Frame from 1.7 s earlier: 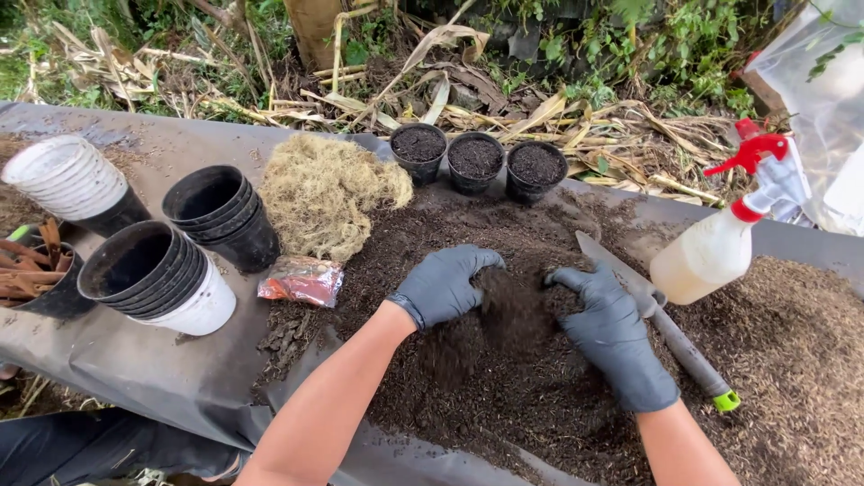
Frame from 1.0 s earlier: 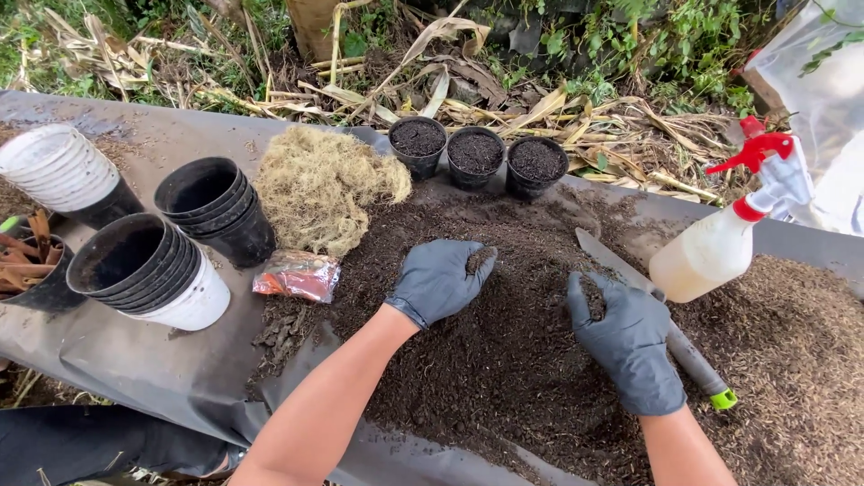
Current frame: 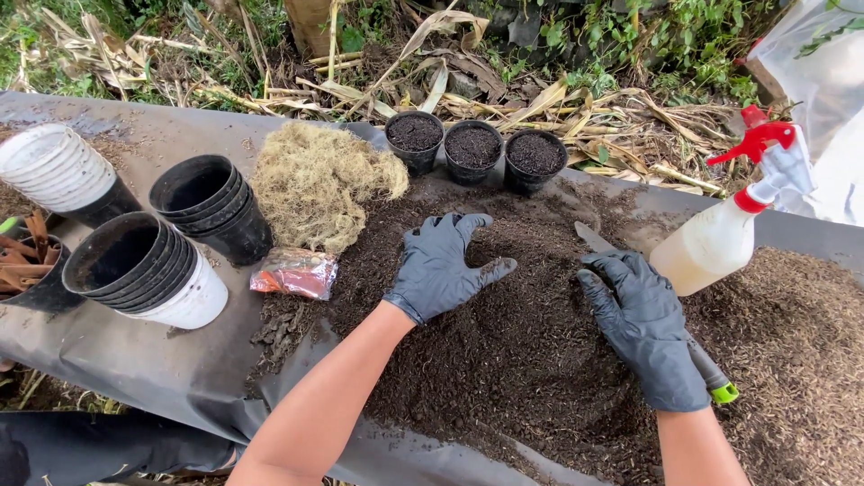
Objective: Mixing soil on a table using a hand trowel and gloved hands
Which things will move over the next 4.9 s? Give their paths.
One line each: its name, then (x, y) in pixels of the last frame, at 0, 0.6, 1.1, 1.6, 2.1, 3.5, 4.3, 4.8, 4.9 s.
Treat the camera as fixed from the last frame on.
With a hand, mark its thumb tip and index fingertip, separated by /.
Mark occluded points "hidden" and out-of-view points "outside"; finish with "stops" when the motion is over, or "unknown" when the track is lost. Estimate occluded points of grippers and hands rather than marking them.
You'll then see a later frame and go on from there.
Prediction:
metal hand trowel with grey and green handle: (648, 294) (648, 294) (648, 294) (648, 294) (648, 294) (648, 294) (658, 287) (604, 237) (588, 227)
left hand: (512, 264)/(491, 215) (522, 307)/(518, 247) (464, 354)/(448, 237) (453, 358)/(454, 264) (451, 233)/(452, 210) (452, 287)/(468, 255) (462, 300)/(415, 229) (414, 228)/(416, 202) (418, 227)/(415, 199)
right hand: (582, 277)/(587, 259) (538, 308)/(535, 253) (570, 323)/(561, 272) (592, 381)/(594, 308) (553, 252)/(547, 219) (622, 309)/(624, 289) (667, 326)/(679, 327) (614, 272)/(624, 236) (608, 252)/(612, 241)

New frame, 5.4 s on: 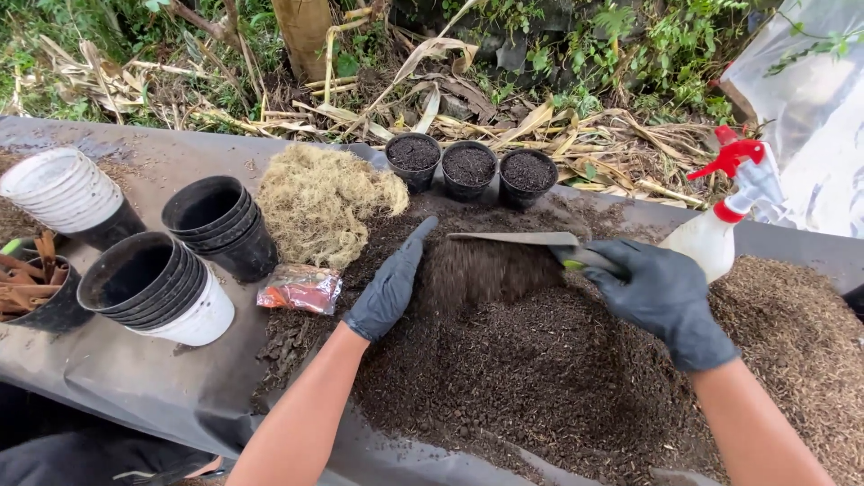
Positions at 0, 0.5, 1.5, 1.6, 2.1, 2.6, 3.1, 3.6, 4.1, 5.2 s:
metal hand trowel with grey and green handle: (564, 246) (606, 320) (627, 366) (642, 374) (538, 436) (661, 353) (622, 313) (511, 233) (608, 237) (619, 322)
left hand: (417, 245)/(429, 216) (470, 302)/(478, 273) (491, 345)/(510, 283) (486, 334)/(502, 267) (408, 247)/(426, 219) (446, 275)/(446, 239) (430, 283)/(441, 252) (412, 263)/(402, 223) (415, 252)/(419, 224) (466, 295)/(455, 248)
right hand: (594, 275)/(590, 251) (636, 342)/(623, 315) (642, 410)/(654, 373) (653, 416)/(657, 382) (572, 462)/(563, 430) (668, 386)/(682, 353) (632, 350)/(643, 320) (529, 244)/(522, 223) (621, 254)/(626, 231) (634, 353)/(651, 329)

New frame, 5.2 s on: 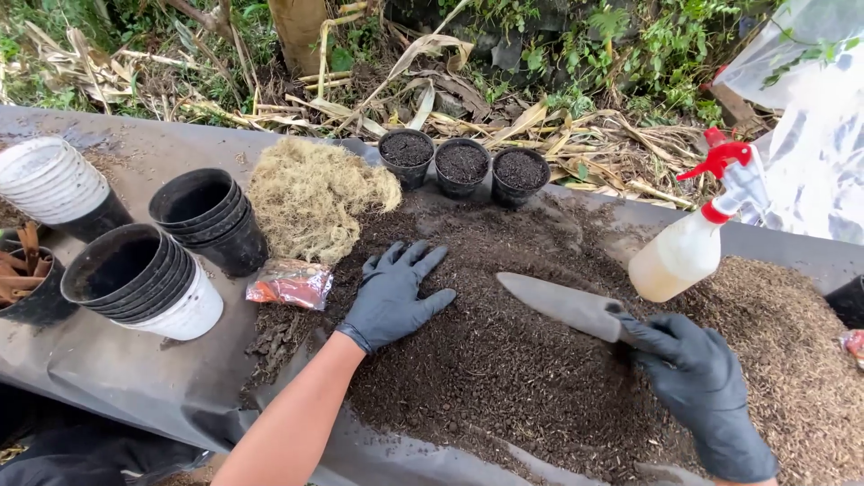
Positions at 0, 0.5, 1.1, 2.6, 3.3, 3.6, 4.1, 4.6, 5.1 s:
metal hand trowel with grey and green handle: (607, 319) (660, 351) (594, 388) (673, 354) (650, 314) (623, 288) (576, 237) (557, 248) (521, 322)
left hand: (457, 291)/(447, 243) (431, 280)/(445, 243) (428, 260)/(432, 231) (440, 325)/(393, 263) (436, 234)/(430, 222) (458, 217)/(471, 231) (399, 234)/(403, 230) (408, 245)/(424, 230) (412, 245)/(434, 229)
right hand: (621, 350)/(639, 326) (682, 391)/(672, 357) (614, 421)/(624, 397) (667, 389)/(681, 376) (655, 344)/(657, 337) (625, 322)/(630, 295) (596, 270)/(592, 241) (587, 271)/(570, 233) (569, 345)/(563, 327)

